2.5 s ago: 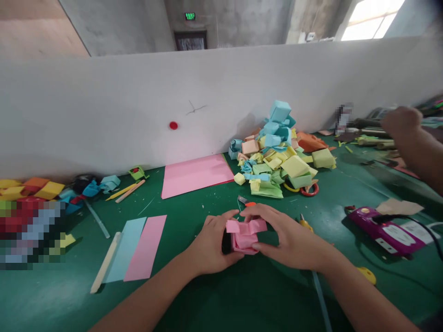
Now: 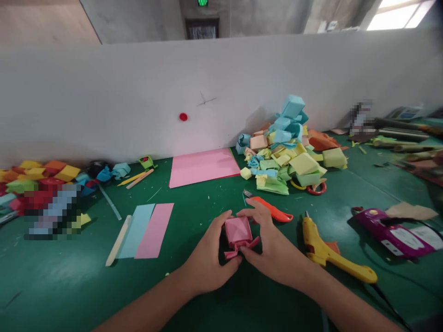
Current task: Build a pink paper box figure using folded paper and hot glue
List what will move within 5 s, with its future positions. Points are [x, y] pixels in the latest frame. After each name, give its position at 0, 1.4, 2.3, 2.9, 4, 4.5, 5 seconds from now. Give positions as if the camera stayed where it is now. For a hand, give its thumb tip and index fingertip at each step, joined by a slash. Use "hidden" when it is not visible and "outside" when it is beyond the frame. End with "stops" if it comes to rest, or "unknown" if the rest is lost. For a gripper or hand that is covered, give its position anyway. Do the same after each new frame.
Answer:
yellow hot glue gun: [320, 249] hidden [277, 229] stops

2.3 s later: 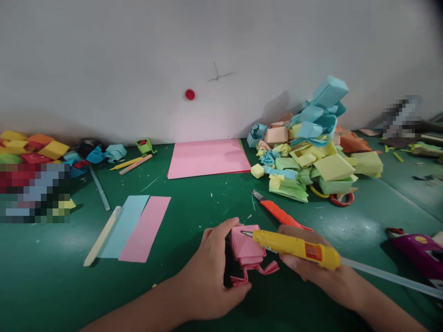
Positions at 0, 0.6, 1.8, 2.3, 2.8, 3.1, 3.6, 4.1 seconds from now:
right hand: [280, 253]/[292, 264] [281, 254]/[296, 263] [281, 255]/[292, 262] [282, 255]/[291, 260] [287, 257]/[288, 261] [288, 257]/[290, 261] [287, 261]/[291, 268] [284, 255]/[286, 261]

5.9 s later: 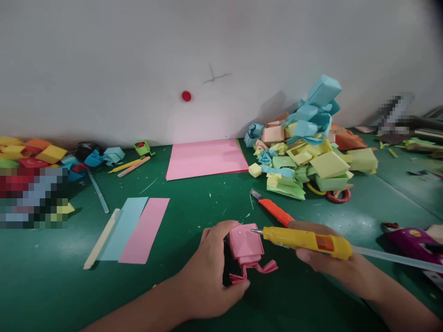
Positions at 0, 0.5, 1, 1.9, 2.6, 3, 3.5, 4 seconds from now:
yellow hot glue gun: hidden [309, 238] [311, 248] [298, 258] [298, 256] [297, 259] [301, 260] [304, 260]

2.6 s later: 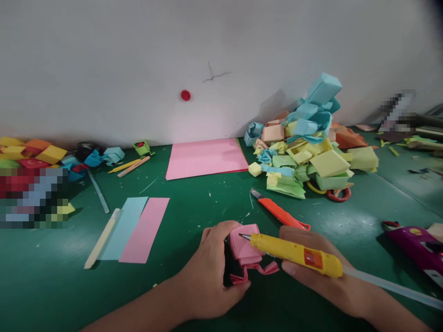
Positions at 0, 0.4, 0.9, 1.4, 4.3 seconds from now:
yellow hot glue gun: [298, 255] [297, 258] [301, 259] [303, 259] [312, 272]
right hand: [280, 260]/[296, 270] [280, 263]/[298, 273] [285, 265]/[302, 280] [287, 268]/[304, 281] [294, 286]/[290, 276]

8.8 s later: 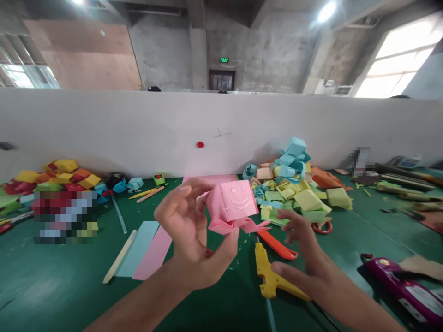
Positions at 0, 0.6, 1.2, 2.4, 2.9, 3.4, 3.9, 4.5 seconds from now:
pink paper box figure: [233, 205] [252, 213] [252, 212] [310, 170] [313, 176] [315, 177] [315, 177] [311, 178]
left hand: [234, 224]/[200, 193] [247, 233]/[222, 198] [246, 232]/[223, 195] [225, 246]/[236, 227] [223, 243]/[235, 226] stops
right hand: [274, 256]/[279, 215] [256, 243]/[274, 185] [257, 235]/[277, 191] [309, 180]/[317, 162] [314, 190]/[319, 172] [324, 189]/[336, 170] [329, 173]/[324, 170] [323, 173]/[319, 170]

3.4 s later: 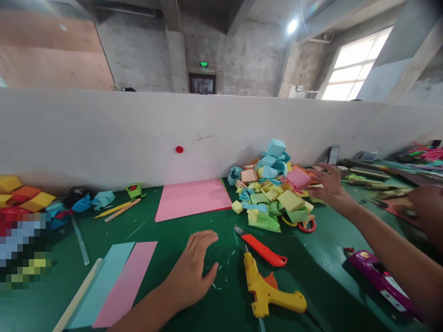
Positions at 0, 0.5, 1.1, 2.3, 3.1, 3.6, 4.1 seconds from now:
pink paper box figure: [299, 178] [299, 178] [294, 180] [288, 182] stops
yellow hot glue gun: [264, 290] [264, 290] [264, 290] [264, 290] [296, 320] [354, 313] [328, 265]
left hand: [209, 261]/[219, 241] [209, 261]/[220, 240] [211, 260]/[220, 243] [212, 258]/[213, 270] [189, 218]/[185, 207] [182, 214]/[185, 214] [181, 216]/[181, 218]
right hand: [307, 190]/[316, 170] [309, 173]/[305, 170] [305, 173]/[300, 170] [324, 174]/[316, 175] outside/[295, 315] outside/[361, 302] [347, 279]/[321, 248]

